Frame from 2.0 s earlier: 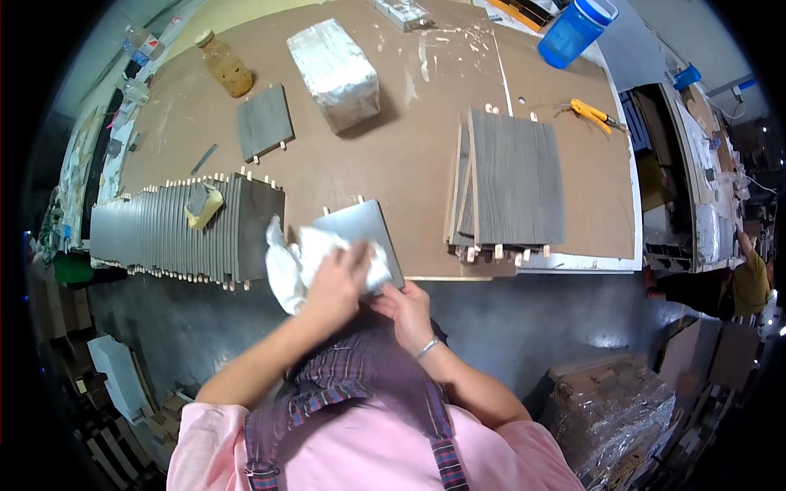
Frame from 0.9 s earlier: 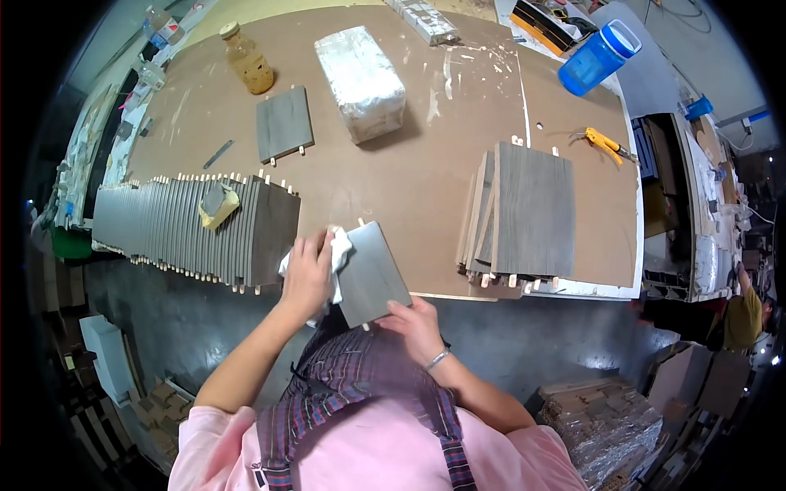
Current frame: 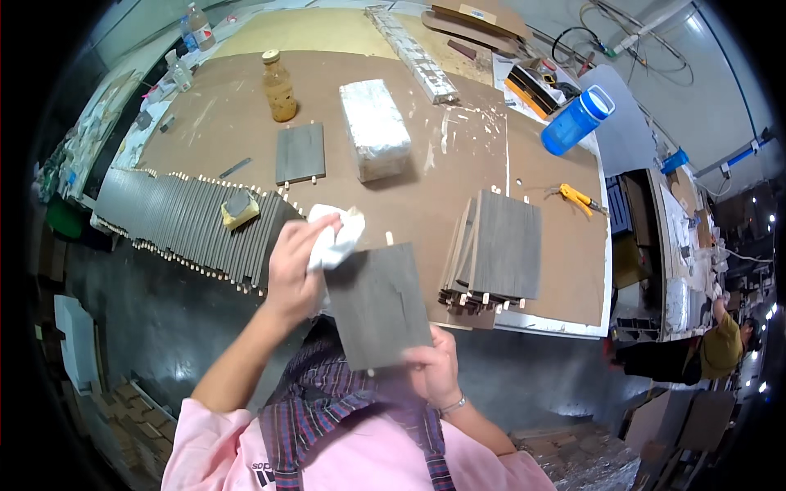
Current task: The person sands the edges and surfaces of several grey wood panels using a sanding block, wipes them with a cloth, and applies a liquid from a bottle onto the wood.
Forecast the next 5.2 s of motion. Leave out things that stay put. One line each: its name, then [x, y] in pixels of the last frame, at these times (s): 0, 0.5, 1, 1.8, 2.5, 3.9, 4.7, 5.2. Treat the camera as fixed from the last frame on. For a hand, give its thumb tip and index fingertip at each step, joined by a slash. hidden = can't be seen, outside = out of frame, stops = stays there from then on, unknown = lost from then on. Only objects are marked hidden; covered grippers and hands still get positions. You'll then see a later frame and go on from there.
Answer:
grey wood panel with dowels: [378, 307] [387, 306] [402, 322] [381, 312] [325, 299] [331, 324] [333, 329] [334, 331]
white cloth: [334, 238] [361, 288] [394, 294] [283, 266] [199, 288] [217, 299] [216, 305] [214, 310]
left hand: [322, 253]/[338, 225] [374, 319]/[392, 305] [398, 311]/[389, 279] [307, 235]/[310, 212] [288, 308]/[302, 271] [305, 328]/[316, 297] [306, 334]/[318, 301] [304, 336]/[316, 304]
right hand: [407, 353]/[397, 327] [403, 355]/[395, 336] [414, 369]/[408, 351] [410, 376]/[400, 340] [363, 325]/[374, 304] [369, 292]/[370, 286] [383, 302]/[380, 306] [388, 312]/[377, 289]

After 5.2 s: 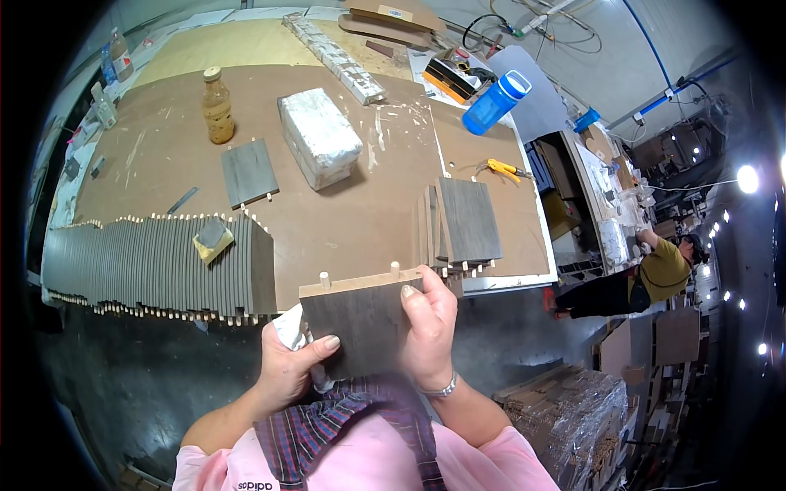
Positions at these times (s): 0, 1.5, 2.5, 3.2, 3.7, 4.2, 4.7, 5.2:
grey wood panel with dowels: [364, 325] [369, 293] [365, 279] [365, 291] [357, 296] [356, 302] [354, 308] [349, 322]
white cloth: [293, 329] [346, 219] stops
yellow sanding sponge with grey sandpaper: [214, 239] [214, 239] [247, 250] [330, 296] [341, 308] [343, 318] [316, 304] [303, 282]
left hand: [339, 339]/[336, 307] [329, 247]/[336, 239] [244, 270]/[221, 232] [326, 325]/[310, 291] [333, 331]/[334, 306] [332, 339]/[338, 319] [313, 331]/[302, 307] [305, 312]/[289, 285]
right hand: [407, 293]/[390, 277] [430, 282]/[365, 273] [419, 256]/[350, 250] [408, 271]/[353, 267] [404, 277]/[348, 276] [403, 284]/[346, 282] [403, 285]/[343, 285] [393, 295]/[335, 297]

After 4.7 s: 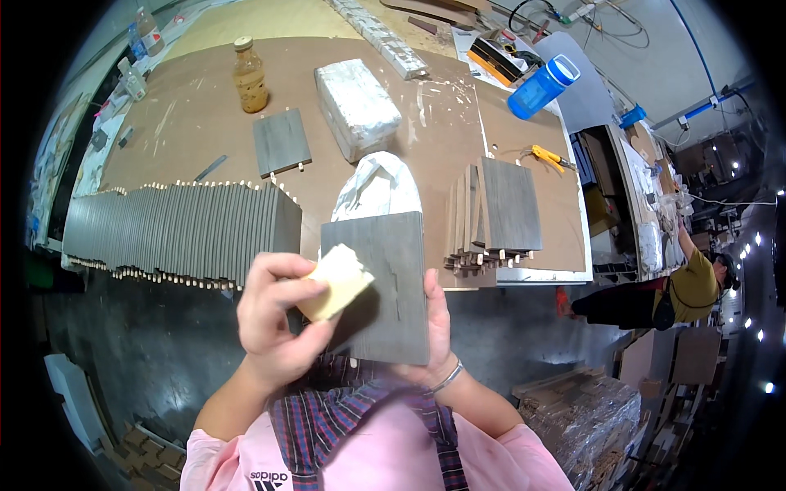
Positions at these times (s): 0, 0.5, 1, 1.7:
grey wood panel with dowels: [378, 288] [371, 303] [366, 310] [363, 310]
yellow sanding sponge with grey sandpaper: [335, 282] [323, 257] [328, 262] [320, 256]
left hand: [330, 311]/[320, 285] [323, 290]/[307, 260] [326, 278]/[320, 253] [314, 279]/[311, 256]
right hand: [434, 269]/[369, 263] [422, 279]/[359, 276] [412, 286]/[350, 283] [406, 287]/[349, 282]

